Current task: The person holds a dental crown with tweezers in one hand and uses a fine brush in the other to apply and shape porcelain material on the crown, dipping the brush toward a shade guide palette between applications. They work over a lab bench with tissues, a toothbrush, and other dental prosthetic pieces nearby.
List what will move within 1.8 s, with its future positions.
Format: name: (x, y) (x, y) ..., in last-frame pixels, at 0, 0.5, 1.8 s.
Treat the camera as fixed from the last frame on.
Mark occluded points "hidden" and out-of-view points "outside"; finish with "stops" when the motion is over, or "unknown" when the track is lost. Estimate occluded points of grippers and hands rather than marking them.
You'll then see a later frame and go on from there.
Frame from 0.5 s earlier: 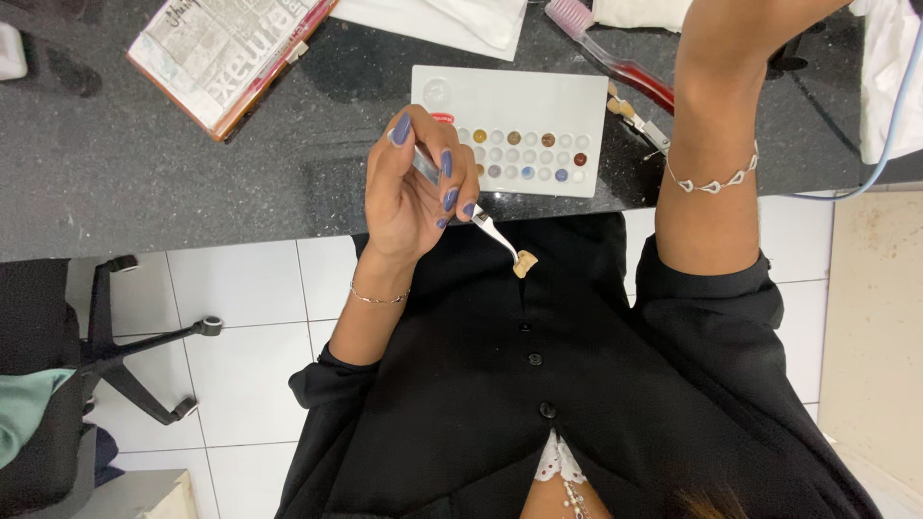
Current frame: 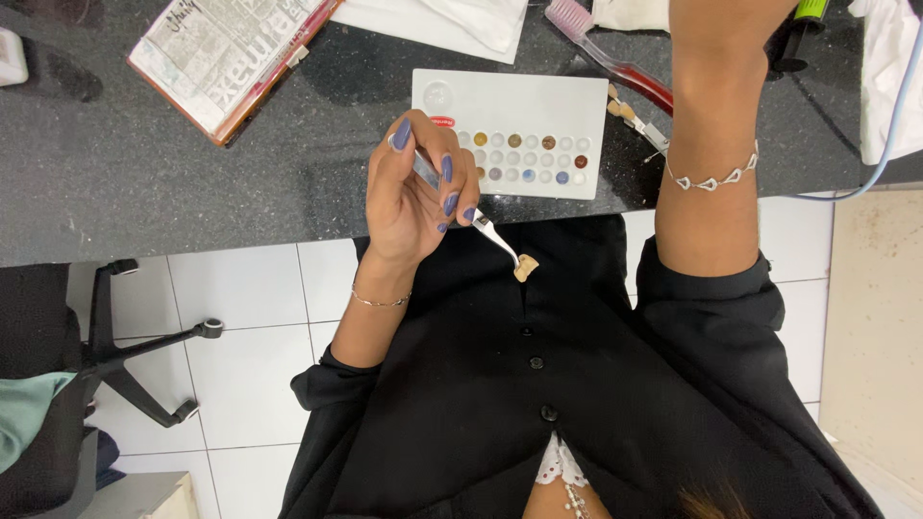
fine white-handled brush: hidden (843, 12) (656, 86)

